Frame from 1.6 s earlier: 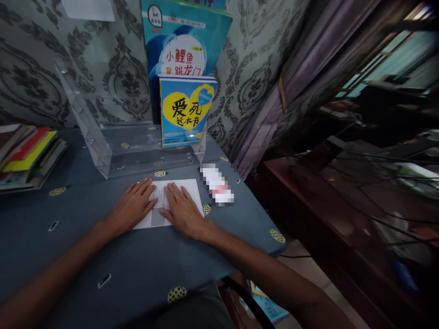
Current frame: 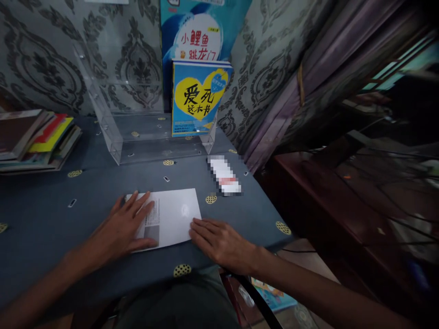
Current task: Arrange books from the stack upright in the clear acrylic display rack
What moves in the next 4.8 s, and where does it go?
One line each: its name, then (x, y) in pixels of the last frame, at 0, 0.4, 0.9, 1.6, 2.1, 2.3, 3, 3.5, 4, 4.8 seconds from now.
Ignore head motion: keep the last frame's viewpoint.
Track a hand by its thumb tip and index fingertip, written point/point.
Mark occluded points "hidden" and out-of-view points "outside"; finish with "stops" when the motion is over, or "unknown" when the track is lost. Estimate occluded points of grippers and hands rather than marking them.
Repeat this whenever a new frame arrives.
white booklet with grey line pattern: (165, 218) (157, 202) (164, 190) (164, 190) (164, 190) (164, 190) (164, 191) (160, 213) (142, 225) (137, 226)
left hand: (153, 241)/(153, 205) (119, 213)/(130, 209) (134, 180)/(132, 166) (159, 192)/(162, 182) (148, 167)/(153, 161) (149, 166)/(154, 164) (149, 180)/(151, 175) (148, 205)/(145, 205) (152, 205)/(147, 207) (116, 215)/(115, 198)
right hand: (195, 238)/(188, 233) (196, 205)/(191, 200) (189, 174)/(189, 161) (176, 180)/(172, 167) (141, 191)/(140, 181) (129, 197)/(127, 193) (194, 201)/(188, 190) (183, 194)/(180, 187) (170, 266)/(162, 249) (155, 219)/(152, 202)

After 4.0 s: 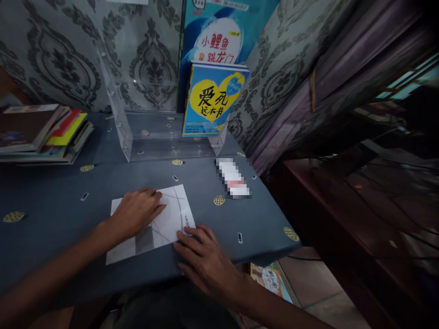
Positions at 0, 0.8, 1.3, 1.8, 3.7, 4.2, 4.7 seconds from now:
white booklet with grey line pattern: (152, 222) (147, 223) (145, 220) (142, 219) (213, 97) (214, 99) (213, 107)
left hand: (162, 204)/(156, 205) (127, 211)/(125, 194) (121, 198)/(121, 196) (126, 197)/(116, 201) (184, 123)/(182, 124) (191, 122)/(190, 122) (192, 127)/(191, 127)
right hand: (179, 265)/(171, 247) (165, 218)/(162, 200) (164, 220)/(163, 201) (166, 220)/(162, 200) (238, 116)/(235, 119) (234, 112)/(234, 116) (228, 121)/(231, 123)

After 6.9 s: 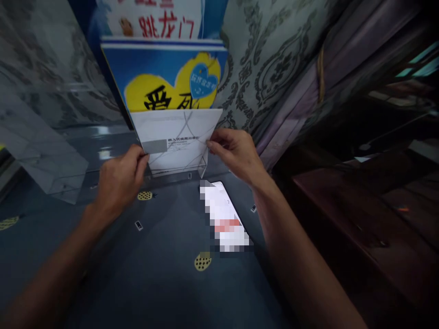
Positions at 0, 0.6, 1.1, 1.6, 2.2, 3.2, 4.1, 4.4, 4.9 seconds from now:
white booklet with grey line pattern: (177, 142) (174, 142) (172, 142) (171, 141) (179, 151) (189, 173) (170, 183) stops
left hand: (146, 156)/(145, 158) (145, 157)/(143, 157) (143, 157)/(143, 159) (143, 157)/(141, 157) (153, 163)/(142, 155) (150, 181)/(146, 165) outside outside outside
right hand: (208, 142)/(204, 147) (204, 142)/(206, 143) (202, 141)/(204, 137) (202, 143)/(203, 137) (204, 149)/(205, 140) (241, 188)/(238, 178) unknown

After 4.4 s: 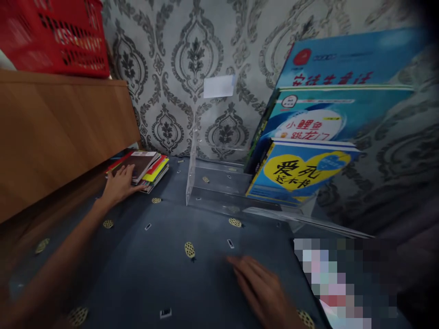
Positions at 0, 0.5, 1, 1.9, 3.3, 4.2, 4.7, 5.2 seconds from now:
dark blue book with gold title and brown back: (135, 165) (133, 174) (161, 214) (222, 270) (223, 268) (225, 270) (223, 270) (226, 274)
left hand: (145, 183)/(135, 165) (135, 189)/(138, 181) (160, 239)/(169, 225) (203, 252)/(207, 234) (207, 244)/(210, 231) (206, 244)/(210, 232) (186, 249)/(215, 253) (198, 268)/(223, 283)
right hand: (239, 269)/(223, 261) (218, 268)/(208, 264) (182, 213)/(174, 217) (241, 264)/(239, 255) (251, 270)/(237, 251) outside/(200, 327) outside/(238, 308) outside/(240, 294)

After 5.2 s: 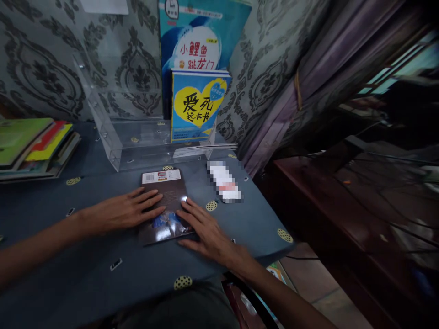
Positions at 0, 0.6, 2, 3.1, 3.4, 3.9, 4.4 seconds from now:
white booklet with grey line pattern: (200, 150) (200, 150) (193, 131) stops
dark blue book with gold title and brown back: (164, 206) (180, 173) (163, 219) (163, 219) (164, 216) (165, 217) (147, 205)
left hand: (142, 215)/(165, 213) (153, 165)/(158, 171) (152, 199)/(143, 203) (171, 195)/(179, 187) (182, 246)/(191, 231) (184, 252)/(178, 241) (171, 236)/(162, 225)
right hand: (181, 242)/(175, 212) (197, 186)/(194, 178) (192, 148)/(190, 138) (190, 190)/(179, 186) (188, 191)/(180, 186) stops

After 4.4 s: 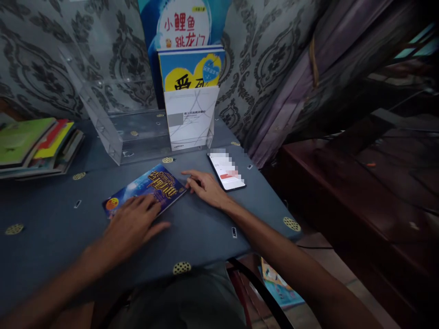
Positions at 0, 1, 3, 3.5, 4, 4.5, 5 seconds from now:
dark blue book with gold title and brown back: (145, 196) (144, 196) (140, 196) (148, 198) (155, 190) (162, 169) (164, 165)
left hand: (170, 224)/(161, 214) (174, 197)/(169, 194) (136, 190)/(134, 175) (124, 177)/(123, 172) (137, 168)/(143, 167) (146, 170)/(149, 158) unknown
right hand: (189, 179)/(179, 173) (187, 182)/(178, 176) (157, 205)/(155, 195) (159, 200)/(157, 188) (169, 183)/(176, 160) (188, 171)/(186, 159) (191, 172)/(189, 163)

